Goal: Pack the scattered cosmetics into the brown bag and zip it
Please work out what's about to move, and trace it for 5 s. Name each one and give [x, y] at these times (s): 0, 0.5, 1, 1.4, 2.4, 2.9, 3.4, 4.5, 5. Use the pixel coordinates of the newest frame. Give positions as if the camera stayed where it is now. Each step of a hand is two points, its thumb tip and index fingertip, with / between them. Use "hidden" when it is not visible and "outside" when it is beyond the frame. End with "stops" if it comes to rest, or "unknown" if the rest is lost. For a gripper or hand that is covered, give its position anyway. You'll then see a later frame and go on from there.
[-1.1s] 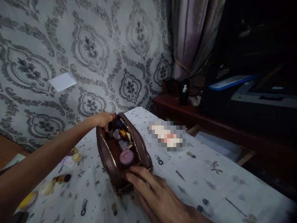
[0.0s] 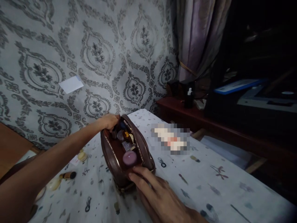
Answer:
left hand: [110, 131]/[113, 127] [110, 132]/[115, 128] [117, 126]/[118, 124] [105, 116]/[105, 118] [92, 120]/[97, 122] [82, 178]/[88, 179] [75, 187]/[81, 188] [68, 188]/[73, 189] [67, 191]/[73, 192]
right hand: [146, 189]/[129, 175] [146, 189]/[128, 175] [146, 188]/[128, 174] [147, 186]/[128, 169] unknown

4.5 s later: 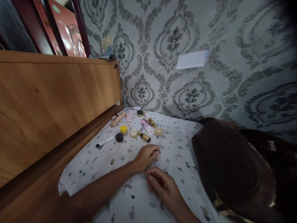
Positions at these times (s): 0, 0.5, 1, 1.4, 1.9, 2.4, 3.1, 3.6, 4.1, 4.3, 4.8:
bronze bottle with black base: [144, 137] [144, 137] [144, 137] [144, 137] [144, 137] [145, 142] [148, 143] [153, 144] stops
pink and white printed tube: [148, 127] [148, 127] [148, 127] [148, 127] [150, 130] [161, 134] stops
left hand: [158, 151]/[159, 155] [159, 154]/[159, 157] [159, 147]/[159, 149] [142, 123]/[146, 120] [140, 124]/[144, 124] [140, 141]/[146, 145] [163, 134]/[164, 132] [150, 118]/[152, 117] [152, 124]/[155, 123] [154, 124]/[156, 127] [151, 119]/[151, 121]
right hand: [146, 173]/[145, 176] [147, 178]/[145, 179] [150, 181]/[147, 179] stops

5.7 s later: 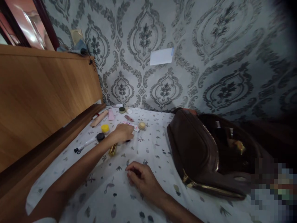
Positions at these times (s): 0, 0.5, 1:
small pale yellow jar: [142, 126] [128, 123] [118, 122]
left hand: [132, 134]/[131, 134] [141, 122]/[142, 120] [118, 118]/[119, 117]

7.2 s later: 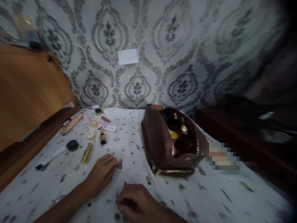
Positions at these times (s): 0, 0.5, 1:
left hand: [115, 165]/[119, 168] [112, 164]/[116, 167] [100, 155]/[106, 157]

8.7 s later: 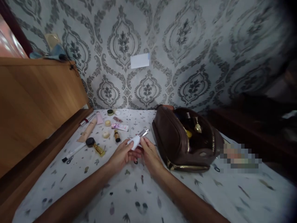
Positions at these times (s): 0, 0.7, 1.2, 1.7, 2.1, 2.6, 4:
brown cosmetics bag: [187, 139] [187, 139] [187, 139] [187, 139] [187, 139] [187, 139] [192, 144]
white bottle with silver cap: [137, 140] [139, 145] [137, 150] [138, 153] [138, 157] [138, 156] [218, 130]
left hand: [134, 141]/[135, 143] [136, 149]/[136, 147] [140, 160]/[134, 151] [133, 147]/[131, 149] [134, 148]/[133, 146] [137, 148]/[133, 137] [213, 130]/[218, 118]
right hand: [140, 136]/[136, 138] [142, 140]/[136, 139] [140, 142]/[133, 144] [138, 145]/[134, 138] [138, 145]/[130, 146] [156, 157]/[148, 150] [208, 176]/[196, 157]

